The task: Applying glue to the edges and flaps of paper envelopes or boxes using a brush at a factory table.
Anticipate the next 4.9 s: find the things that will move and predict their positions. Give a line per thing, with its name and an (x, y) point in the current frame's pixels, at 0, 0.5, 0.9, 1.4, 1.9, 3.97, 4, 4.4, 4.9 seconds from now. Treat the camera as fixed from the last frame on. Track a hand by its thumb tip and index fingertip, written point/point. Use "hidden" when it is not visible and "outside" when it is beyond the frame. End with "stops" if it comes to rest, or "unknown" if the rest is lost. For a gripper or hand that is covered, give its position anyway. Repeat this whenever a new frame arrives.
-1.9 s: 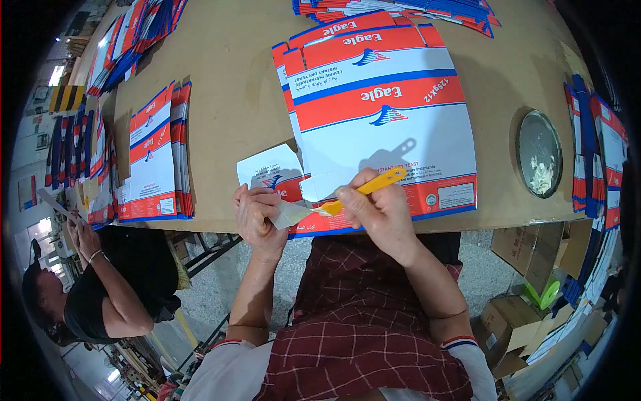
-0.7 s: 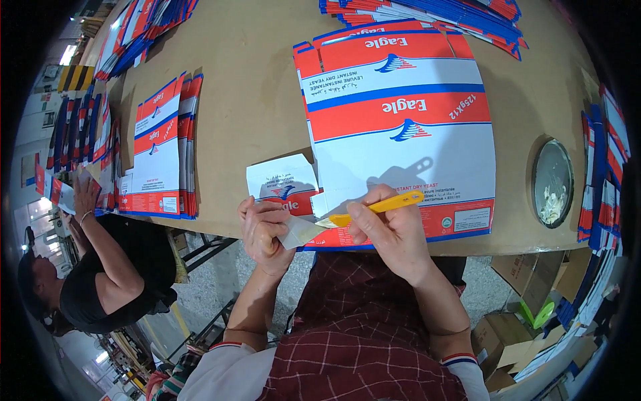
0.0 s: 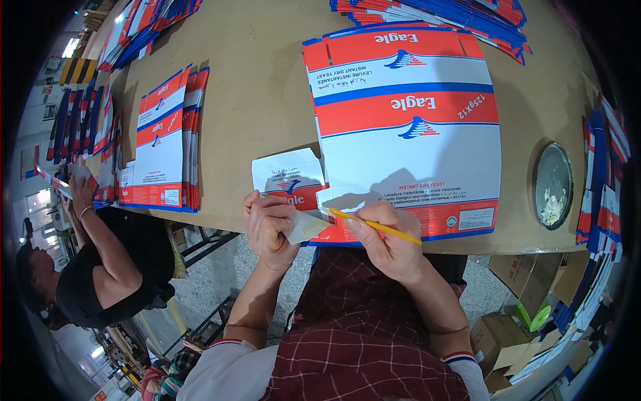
yellow glue brush: (373, 226) (379, 224) (389, 212) (389, 212) (377, 222) (484, 189) (485, 190) (492, 207) (485, 184)
flat red, white and blue Eagle carton: (407, 143) (405, 143) (407, 144) (407, 143) (405, 144) (399, 135) (401, 135) (412, 137) (397, 134)
left hand: (304, 212)/(287, 227) (303, 209)/(286, 225) (302, 209)/(286, 225) (303, 208)/(287, 224) (303, 207)/(287, 223) (317, 212)/(287, 174) (319, 215)/(291, 177) (312, 211)/(289, 188) (310, 214)/(286, 188)
right hand: (350, 225)/(362, 222) (358, 225)/(370, 221) (372, 209)/(377, 214) (369, 213)/(376, 216) (359, 223)/(372, 224) (465, 187)/(479, 178) (467, 188)/(481, 180) (475, 196)/(486, 196) (464, 176)/(485, 177)

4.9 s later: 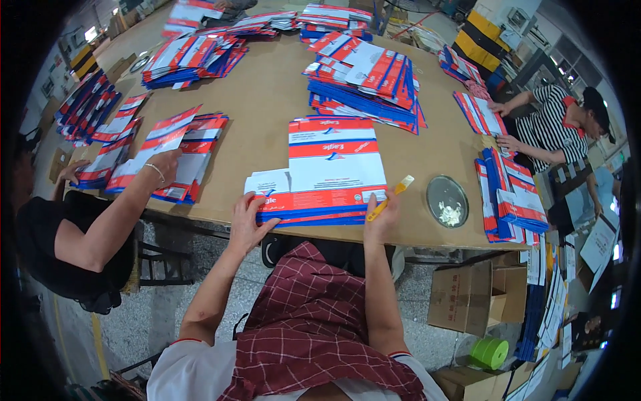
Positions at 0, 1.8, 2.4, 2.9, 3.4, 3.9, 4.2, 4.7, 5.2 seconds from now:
yellow glue brush: (390, 198) (379, 210) (387, 209) (373, 216) (373, 204) (393, 214) (465, 227) (462, 220) (468, 220)
flat red, white and blue Eagle carton: (334, 169) (357, 176) (357, 176) hidden hidden hidden hidden hidden hidden
flat red, white and blue Eagle carton: (363, 61) (363, 61) (377, 83) (355, 181) (353, 170) (360, 165) (353, 179) stops
left hand: (275, 221)/(263, 199) (356, 113)/(363, 92) (323, 106)/(335, 96) (263, 211)/(268, 204) (286, 183)/(296, 165) (287, 193)/(293, 183) (270, 195)/(278, 186) stops
right hand: (375, 197)/(388, 193) (364, 213)/(376, 206) (370, 211)/(384, 205) (357, 216)/(369, 213) (354, 209)/(367, 201) (378, 215)/(387, 209) (467, 219)/(464, 219) (460, 211)/(458, 221) (479, 218)/(471, 220)

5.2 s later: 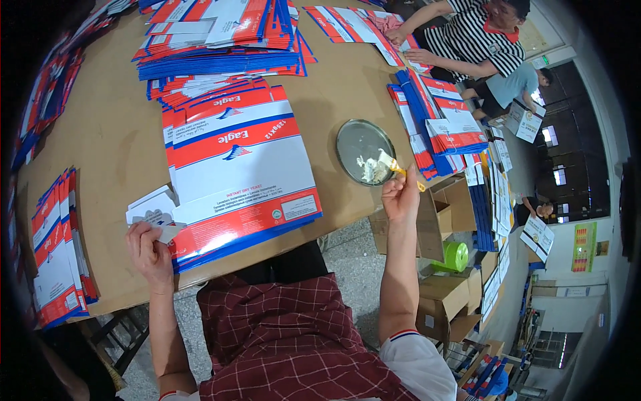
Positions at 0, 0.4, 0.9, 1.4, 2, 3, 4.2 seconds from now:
yellow glue brush: (402, 171) (262, 176) (205, 195) (209, 192) (201, 199) (202, 202) (210, 186)
left hand: (154, 243)/(155, 232) (167, 237)/(167, 231) unknown
right hand: (415, 167)/(405, 171) (275, 153)/(261, 173) (195, 184)/(201, 202) (196, 184)/(203, 199) (185, 198)/(197, 206) (185, 200)/(199, 209) (196, 175)/(207, 194)

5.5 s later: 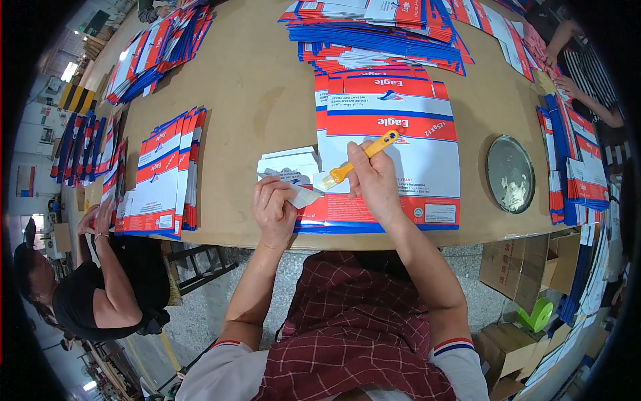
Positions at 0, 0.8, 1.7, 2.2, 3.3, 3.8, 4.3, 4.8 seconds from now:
yellow glue brush: (359, 159) (382, 149) (392, 153) (391, 151) (419, 220) (407, 196) stops
flat red, white and blue Eagle carton: (379, 3) (379, 3) (379, 3) outside (377, 143) (382, 151) stops
left hand: (284, 198)/(289, 194) (317, 188)/(318, 178) (413, 39)/(405, 6) (416, 24)/(380, 1) (274, 229)/(280, 210) (294, 183)/(294, 160) (297, 196)/(307, 172) (296, 205)/(299, 194)
right hand: (350, 146)/(351, 165) (398, 131)/(386, 147) (405, 137)/(397, 149) (404, 133)/(395, 144) (442, 199)/(430, 214) (423, 179)/(413, 194) (427, 181)/(414, 188) (416, 186)/(410, 191)

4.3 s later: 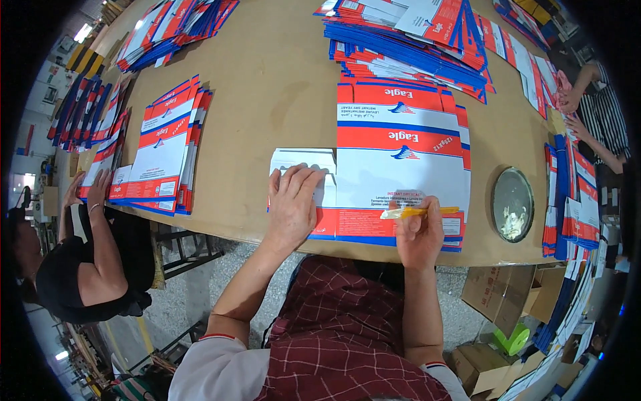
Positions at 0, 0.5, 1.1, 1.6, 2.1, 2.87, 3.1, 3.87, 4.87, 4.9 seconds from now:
yellow glue brush: (419, 212) (417, 213) (375, 223) (380, 227) (367, 230) (380, 215) (378, 209) (372, 209) (380, 203) (380, 203)
left hand: (306, 198)/(321, 175) (304, 207)/(311, 197) (304, 219)/(306, 217) stops
right hand: (438, 203)/(426, 208) (429, 206)/(422, 211) (367, 217)/(369, 220) (362, 221)/(370, 223) (351, 226)/(361, 225) (369, 208)/(375, 216) (370, 202)/(373, 211) (366, 202)/(367, 211) (369, 203)/(373, 202) (368, 204)/(372, 203)

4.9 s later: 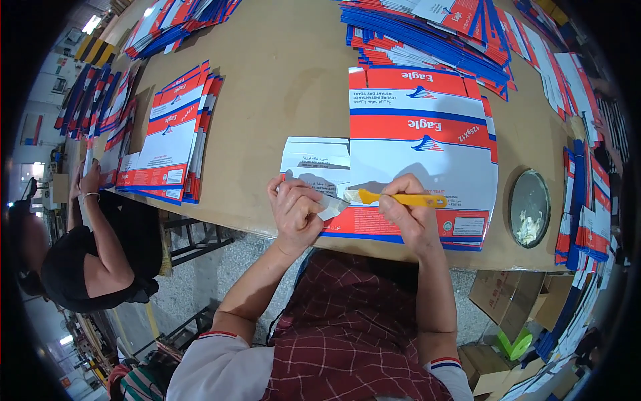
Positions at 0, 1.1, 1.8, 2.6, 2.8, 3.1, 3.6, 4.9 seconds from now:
yellow glue brush: (396, 198) (394, 197) (400, 194) (384, 202) (386, 204) (390, 208) (385, 206) (420, 188)
right hand: (384, 199)/(388, 198) (381, 198)/(380, 199) (388, 194)/(386, 198) (371, 202)/(376, 199) (371, 205)/(376, 200) (372, 208)/(379, 204) (370, 206)/(376, 201) (418, 187)/(420, 183)

